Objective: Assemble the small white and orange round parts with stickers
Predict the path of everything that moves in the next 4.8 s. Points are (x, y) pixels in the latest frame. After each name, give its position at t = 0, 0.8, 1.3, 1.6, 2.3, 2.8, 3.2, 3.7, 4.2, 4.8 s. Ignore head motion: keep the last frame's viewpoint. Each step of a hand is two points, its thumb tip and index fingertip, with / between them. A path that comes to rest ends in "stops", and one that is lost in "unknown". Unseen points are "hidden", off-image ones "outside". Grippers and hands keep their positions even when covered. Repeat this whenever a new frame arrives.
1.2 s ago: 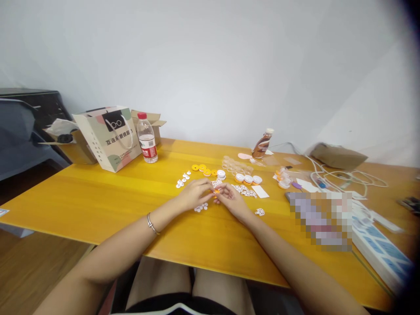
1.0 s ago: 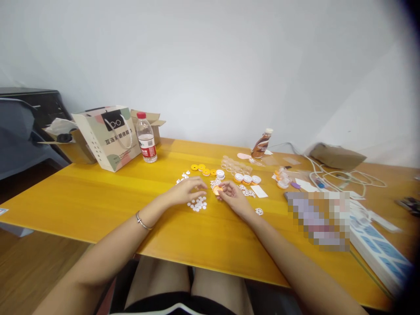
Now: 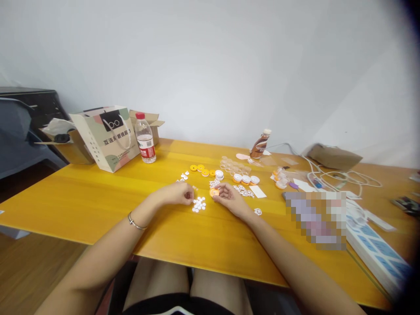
orange round base: (215, 192) (213, 191) (215, 192) (215, 193) (213, 195) (210, 198) (211, 198) (210, 200) (211, 202) (216, 190)
small white plastic piece: hidden hidden (193, 200) (194, 201) (199, 197) (208, 200) (208, 201) (208, 201) (212, 196) (217, 189)
left hand: (190, 200)/(191, 202) (210, 198)/(210, 198) (198, 195)/(199, 196) (195, 203)/(197, 201) (199, 197)/(200, 198) (208, 195)/(207, 197) (208, 197)/(206, 197) (208, 196)/(206, 196) (210, 199)/(206, 196) (208, 185)/(206, 187)
right hand: (214, 196)/(216, 189) (214, 196)/(214, 188) (216, 193)/(219, 188) (215, 195)/(218, 189) (213, 198)/(215, 191) (210, 201)/(212, 194) (209, 201)/(212, 194) (209, 202)/(211, 195) (209, 204)/(210, 197) (217, 192)/(214, 184)

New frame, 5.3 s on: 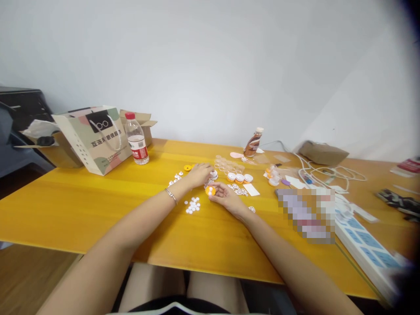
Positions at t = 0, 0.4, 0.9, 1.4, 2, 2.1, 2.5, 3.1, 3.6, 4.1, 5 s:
orange round base: (210, 190) (211, 191) (210, 189) (210, 191) (208, 195) (208, 195) (210, 210) (215, 220) stops
white round cap: (214, 173) (214, 172) (202, 185) (206, 189) (205, 194) (205, 194) (210, 208) (215, 216) stops
white patterned round piece: (252, 209) (252, 209) (252, 209) (252, 209) (252, 209) (252, 209) (252, 209) (240, 204) (217, 188) (213, 187) (214, 186)
left hand: (210, 174)/(212, 174) (213, 174)/(213, 174) (201, 186)/(203, 180) (207, 195)/(209, 186) (207, 200)/(209, 190) (207, 201)/(209, 190) (210, 216)/(216, 207) (207, 195)/(211, 189) (207, 192)/(206, 193) (207, 195)/(205, 194) (202, 184)/(205, 181)
right hand: (210, 197)/(209, 186) (210, 197)/(209, 186) (208, 195)/(209, 185) (206, 196)/(208, 187) (205, 201)/(210, 192) (205, 201)/(211, 192) (226, 194)/(227, 192) (239, 209)/(241, 204) (216, 190)/(216, 194) (211, 190)/(212, 188) (217, 183)/(218, 186)

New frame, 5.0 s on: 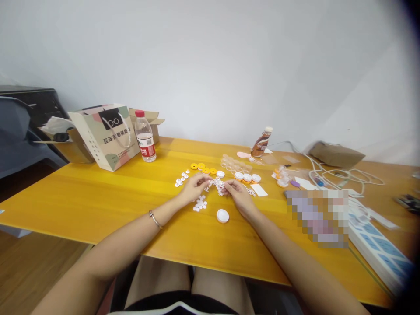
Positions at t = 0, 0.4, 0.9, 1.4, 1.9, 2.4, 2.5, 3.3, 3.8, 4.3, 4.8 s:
white patterned round piece: (221, 185) (216, 186) (215, 187) (215, 188) (216, 189) (215, 189) (216, 188) (219, 189) (218, 189) (215, 192) (214, 191)
left hand: (209, 182)/(212, 180) (213, 184)/(217, 181) (213, 186)/(217, 182) (212, 186)/(215, 183) (213, 187)/(215, 183) (215, 188)/(215, 186) (215, 186)/(216, 185) (205, 192)/(210, 190) (206, 186)/(210, 187) (212, 192)/(217, 188) (212, 189)/(214, 186)
right hand: (224, 182)/(226, 185) (220, 186)/(222, 186) (217, 189)/(217, 190) (217, 189)/(215, 189) (215, 190)/(214, 189) (215, 192)/(216, 194) (218, 187)/(217, 192) (218, 188)/(219, 185) (218, 188)/(219, 184) (215, 191)/(213, 188) (216, 191)/(214, 187)

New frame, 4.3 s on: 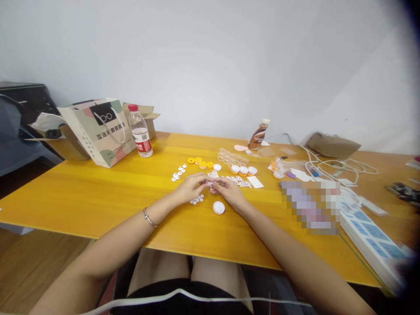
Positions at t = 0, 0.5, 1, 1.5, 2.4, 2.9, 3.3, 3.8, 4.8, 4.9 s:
orange round base: (219, 210) (219, 210) (219, 210) (219, 210) (219, 210) (219, 209) (216, 202) (216, 201) (217, 198) (217, 197)
white round cap: (219, 207) (219, 207) (219, 207) (219, 207) (219, 207) (219, 206) (215, 201) (215, 199) (216, 195) (216, 195)
white patterned round piece: (211, 185) (210, 184) (210, 185) (209, 186) (210, 184) (210, 181) (215, 196) (216, 197) (218, 192) (218, 192)
left hand: (208, 185)/(214, 181) (209, 182)/(211, 179) (209, 183)/(214, 181) (208, 183)/(213, 181) (211, 183)/(209, 180) (210, 181)/(212, 178) (216, 196)/(220, 195) (216, 198)/(221, 196) (221, 156)/(224, 149) (223, 158)/(227, 153)
right hand: (212, 184)/(210, 181) (213, 184)/(211, 180) (211, 186)/(210, 182) (210, 187)/(209, 183) (209, 186)/(209, 184) (223, 218)/(218, 201) (215, 208)/(215, 199) (215, 206)/(217, 199) (215, 202)/(216, 194) (215, 203)/(217, 194)

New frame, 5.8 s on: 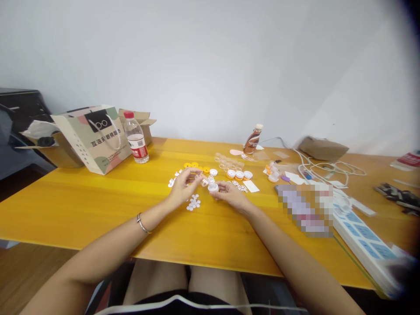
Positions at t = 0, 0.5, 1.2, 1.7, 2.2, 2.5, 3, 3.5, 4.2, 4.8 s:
orange round base: (213, 191) (211, 193) (210, 194) (210, 194) (209, 195) (208, 197) (208, 197) (209, 200) (264, 170) (267, 172)
white round cap: (213, 188) (211, 190) (210, 192) (209, 193) (209, 194) (208, 195) (207, 196) (208, 198) (264, 168) (267, 171)
clear plastic cover: (199, 177) (202, 179) (207, 186) (206, 188) (207, 192) (207, 193) (206, 194) (207, 197) (264, 167) (267, 170)
left hand: (201, 178)/(201, 173) (203, 181)/(203, 174) (208, 188)/(211, 181) (207, 188)/(207, 180) (205, 196)/(212, 190) (205, 195)/(210, 191) (205, 193)/(206, 189) (208, 199)/(206, 196) (197, 178)/(198, 172) (173, 172)/(177, 172)
right hand: (211, 193)/(209, 187) (209, 196)/(206, 191) (208, 197)/(205, 193) (207, 197)/(205, 194) (206, 199)/(204, 197) (206, 199)/(203, 198) (206, 200)/(202, 197) (206, 204)/(203, 202) (260, 168)/(265, 165) (265, 173)/(274, 167)

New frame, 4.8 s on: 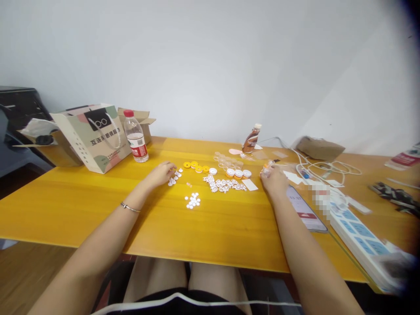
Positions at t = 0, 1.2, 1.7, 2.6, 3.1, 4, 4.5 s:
small white disc: (176, 173) (208, 201) stops
orange round base: (199, 169) (200, 170) (200, 170) (211, 195) (207, 201) stops
left hand: (173, 172)/(177, 171) (195, 170)/(197, 171) (197, 169)/(197, 172) (209, 199)/(212, 193) (196, 184)/(197, 182) (188, 183)/(188, 185) (190, 184)/(189, 184)
right hand: (263, 173)/(272, 166) (245, 169)/(246, 166) (244, 169)/(245, 167) (241, 169)/(242, 168) (238, 171)/(238, 170) (210, 203)/(211, 199) (210, 207)/(209, 198)

